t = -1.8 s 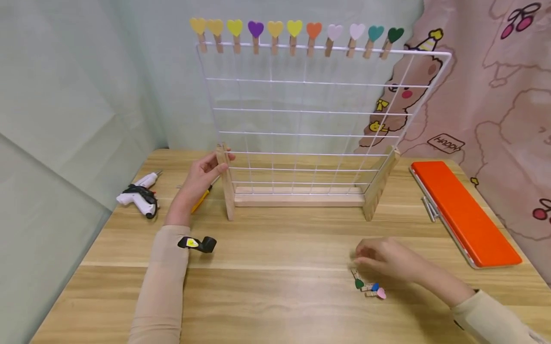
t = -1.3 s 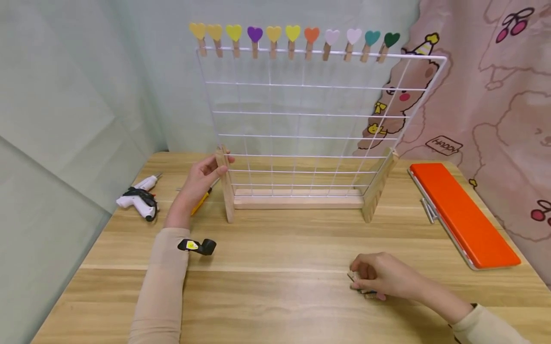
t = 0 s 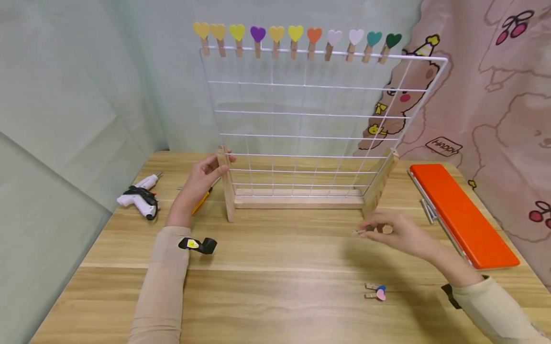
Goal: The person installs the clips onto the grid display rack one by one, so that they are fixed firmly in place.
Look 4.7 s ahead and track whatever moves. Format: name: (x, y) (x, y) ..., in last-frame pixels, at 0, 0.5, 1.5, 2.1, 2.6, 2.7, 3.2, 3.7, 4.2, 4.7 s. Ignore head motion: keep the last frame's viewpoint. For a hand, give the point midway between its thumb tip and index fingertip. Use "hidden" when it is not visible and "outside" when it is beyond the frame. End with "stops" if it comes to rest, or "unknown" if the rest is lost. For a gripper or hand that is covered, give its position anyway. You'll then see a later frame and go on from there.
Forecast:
dark green heart clip: (363, 232) (413, 94) (412, 44) stops
right hand: (354, 234) (404, 89) (412, 32) (407, 37) (403, 37) (402, 37) (403, 42) (407, 42) (404, 39) (394, 104)

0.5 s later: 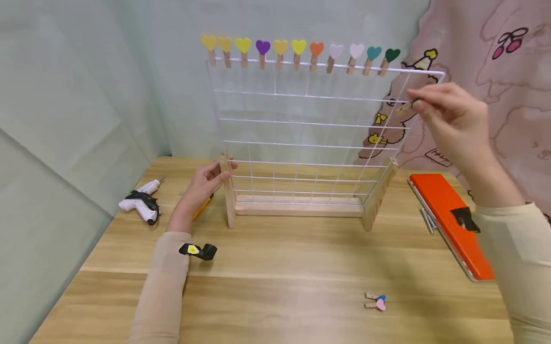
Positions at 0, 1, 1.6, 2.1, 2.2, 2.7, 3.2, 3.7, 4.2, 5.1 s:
dark green heart clip: (412, 105) (411, 58) stops
right hand: (403, 101) (410, 47) (406, 52) (401, 51) (401, 52) (401, 56) (405, 55) (403, 53) (393, 114) (364, 297)

